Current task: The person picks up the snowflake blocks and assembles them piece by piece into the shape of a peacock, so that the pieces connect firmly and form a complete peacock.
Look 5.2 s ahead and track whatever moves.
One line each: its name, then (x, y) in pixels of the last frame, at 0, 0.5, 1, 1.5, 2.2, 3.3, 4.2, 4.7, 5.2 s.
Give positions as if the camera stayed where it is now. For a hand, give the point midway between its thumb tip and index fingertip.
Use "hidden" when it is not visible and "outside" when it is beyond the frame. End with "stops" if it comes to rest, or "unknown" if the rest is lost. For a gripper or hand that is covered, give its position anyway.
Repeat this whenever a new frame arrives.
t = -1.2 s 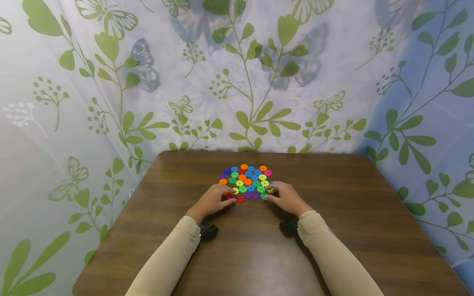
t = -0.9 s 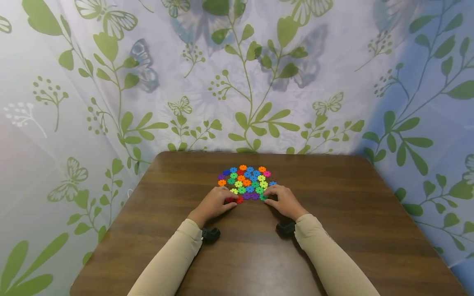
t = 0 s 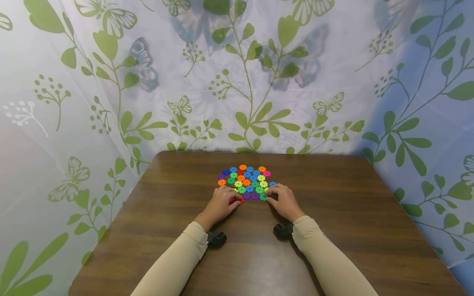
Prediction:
green snowflake block: (263, 197) (264, 197) (265, 197) (265, 197) (262, 192) (252, 196) (253, 198) (248, 193) (247, 193)
right hand: (269, 197) (265, 199) (266, 198) (267, 198) (267, 192) (258, 196) (256, 198) (268, 190) (271, 192)

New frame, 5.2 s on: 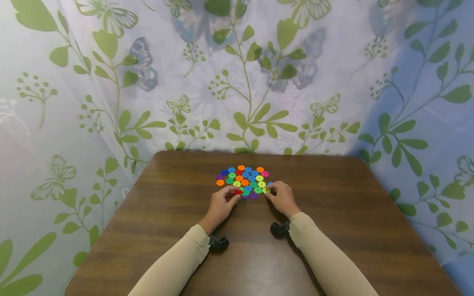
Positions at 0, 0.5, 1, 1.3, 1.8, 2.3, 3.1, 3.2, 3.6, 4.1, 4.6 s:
yellow-green snowflake block: (267, 191) (266, 193) (267, 193) (268, 193) (263, 188) (255, 192) (250, 199) (250, 198) (249, 200) (245, 193) (245, 192)
left hand: (243, 193) (244, 194) (244, 194) (244, 194) (245, 197) (245, 197) (248, 200) (247, 201) (248, 202) (242, 195) (243, 195)
right hand: (269, 192) (269, 193) (269, 194) (268, 194) (265, 189) (258, 194) (254, 200) (254, 200) (253, 201) (264, 190) (276, 186)

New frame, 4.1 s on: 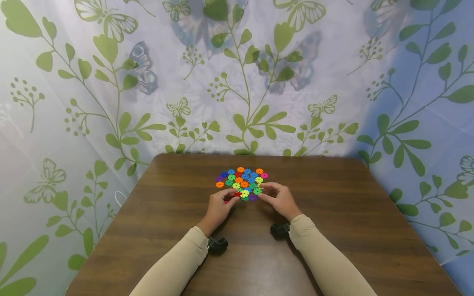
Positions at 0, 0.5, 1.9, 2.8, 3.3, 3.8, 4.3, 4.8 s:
blue snowflake block: (270, 185) (270, 185) (270, 187) (252, 193) (249, 195) (248, 196) (248, 197) (245, 192)
right hand: (263, 191) (276, 187) (272, 188) (257, 194) (253, 196) (251, 196) (252, 198) (267, 186)

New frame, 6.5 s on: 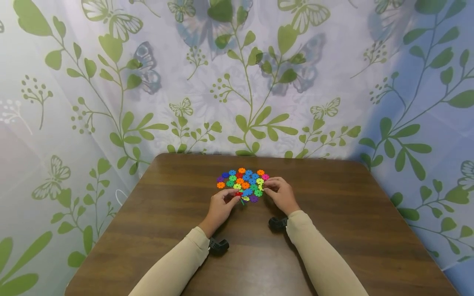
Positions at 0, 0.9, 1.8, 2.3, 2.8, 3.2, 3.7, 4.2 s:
blue snowflake block: (246, 193) hidden (247, 192) (248, 192) (249, 193) (247, 195) (249, 199) (245, 203)
brown snowflake block: (266, 184) (247, 196) (244, 190) (246, 190) (245, 190) (243, 191) (246, 194) hidden
yellow-green snowflake block: (261, 187) (261, 187) (261, 187) (261, 187) (261, 188) (263, 189) (254, 188) (246, 195)
right hand: (267, 188) (250, 197) (265, 185) (269, 185) (266, 190) (267, 191) (259, 189) (251, 198)

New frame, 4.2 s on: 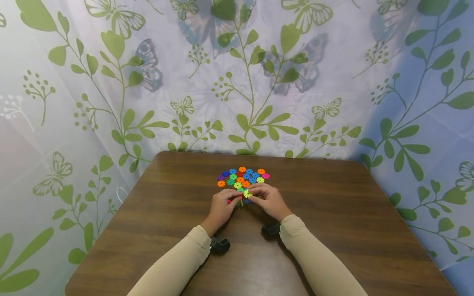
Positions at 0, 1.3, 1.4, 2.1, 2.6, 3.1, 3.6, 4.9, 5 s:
red snowflake block: (241, 197) hidden hidden (235, 189) (235, 190) stops
yellow-green snowflake block: (241, 203) (239, 204) (241, 204) (239, 186) (243, 190) stops
blue snowflake block: (246, 201) (243, 204) (243, 202) (241, 191) hidden hidden hidden hidden hidden
yellow-green snowflake block: (247, 193) (245, 195) (246, 194) (229, 185) (230, 190) (230, 191) stops
green snowflake block: (258, 193) (258, 193) (258, 193) (258, 193) (258, 193) (259, 196) (256, 195) (248, 197) (248, 197)
left hand: (246, 196) (246, 196) (245, 195) (235, 189) (240, 192) stops
right hand: (252, 196) (249, 197) (249, 195) (264, 186) (261, 196) (262, 198) (260, 194) (254, 196) (254, 196)

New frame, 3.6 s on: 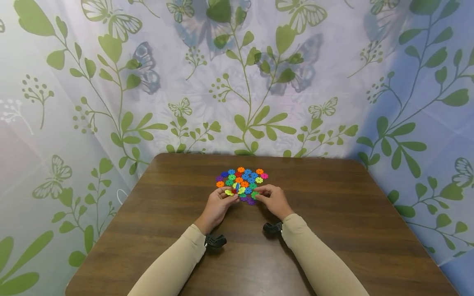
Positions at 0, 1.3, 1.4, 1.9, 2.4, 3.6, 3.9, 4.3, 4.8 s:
green snowflake block: (255, 195) (246, 197) (246, 197) (243, 194) (243, 194) (244, 197) (245, 197) (246, 200) (248, 202)
purple snowflake block: (251, 201) (251, 201) (251, 201) (251, 201) (251, 201) (254, 199) (255, 195) (252, 192) (249, 193)

